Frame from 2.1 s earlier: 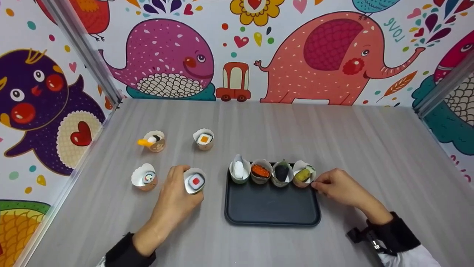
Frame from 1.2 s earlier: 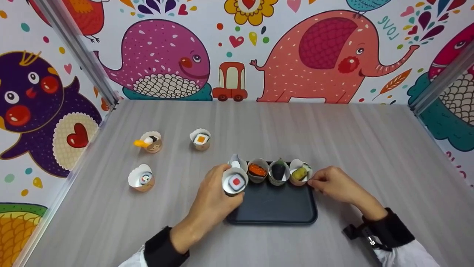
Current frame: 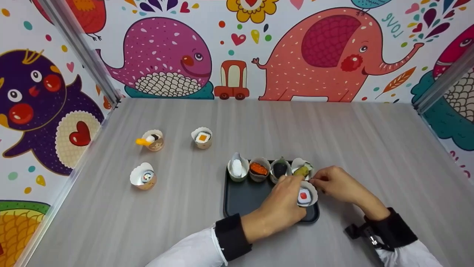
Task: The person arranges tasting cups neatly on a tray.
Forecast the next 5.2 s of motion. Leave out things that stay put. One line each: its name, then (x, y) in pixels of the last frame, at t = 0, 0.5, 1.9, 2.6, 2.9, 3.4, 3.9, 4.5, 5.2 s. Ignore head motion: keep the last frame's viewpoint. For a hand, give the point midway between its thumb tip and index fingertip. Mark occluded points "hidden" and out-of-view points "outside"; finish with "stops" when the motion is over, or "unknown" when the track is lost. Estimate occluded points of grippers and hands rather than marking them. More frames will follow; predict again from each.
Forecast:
paper cup with multicolored round sushi roll: (144, 177) (144, 177) (144, 177) (144, 177) (144, 177) (144, 177) (144, 177) (145, 174) (151, 170)
left hand: (303, 197) (306, 205) (301, 192) (229, 188) (200, 181) (156, 172) (144, 176) (145, 176) (151, 173)

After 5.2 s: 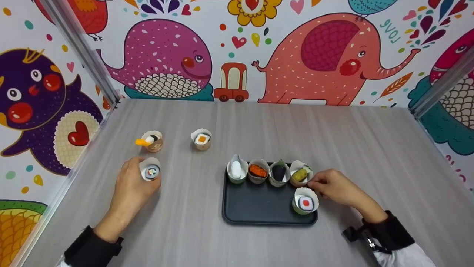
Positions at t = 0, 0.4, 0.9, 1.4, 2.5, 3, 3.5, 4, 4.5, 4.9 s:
paper cup with multicolored round sushi roll: (150, 171) (163, 171) (190, 169) (216, 175) (277, 193) (284, 197) (284, 202) stops
left hand: (150, 174) (163, 173) (192, 172) (218, 178) (279, 195) (283, 201) (282, 203) (285, 204) (276, 188) (249, 178)

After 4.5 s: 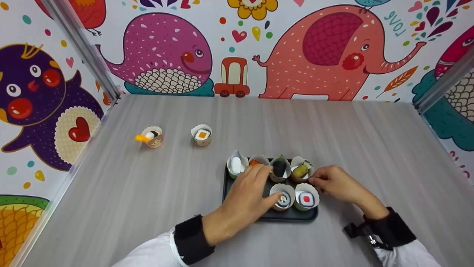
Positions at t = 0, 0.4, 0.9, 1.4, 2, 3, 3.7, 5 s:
paper cup with orange-centered square sushi: (201, 135) (201, 135) (201, 135) (201, 135) (203, 135) (199, 137) (203, 150) (244, 178)
left hand: (276, 184) (249, 173) (215, 149) (207, 135) (204, 137) (200, 141) (207, 153) (246, 181)

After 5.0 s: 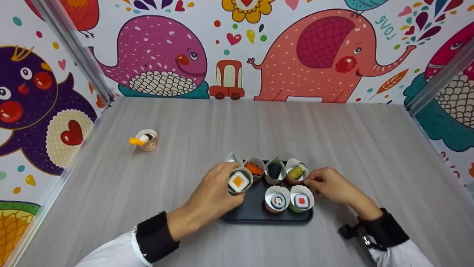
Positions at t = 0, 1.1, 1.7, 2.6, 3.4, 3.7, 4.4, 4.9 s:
paper cup with orange-centered square sushi: (239, 181) (255, 199) stops
left hand: (241, 184) (255, 201) (257, 202) (231, 180) (174, 145) (160, 139) (151, 137) (151, 139)

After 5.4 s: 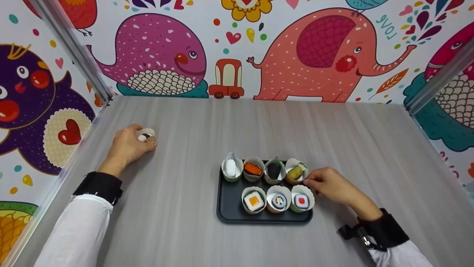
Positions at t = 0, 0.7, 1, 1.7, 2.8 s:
paper cup with yellow and white nigiri: (146, 138) (162, 144) (174, 150) (201, 168) (230, 197)
left hand: (149, 139) (166, 147) (178, 154) (205, 170) (235, 203)

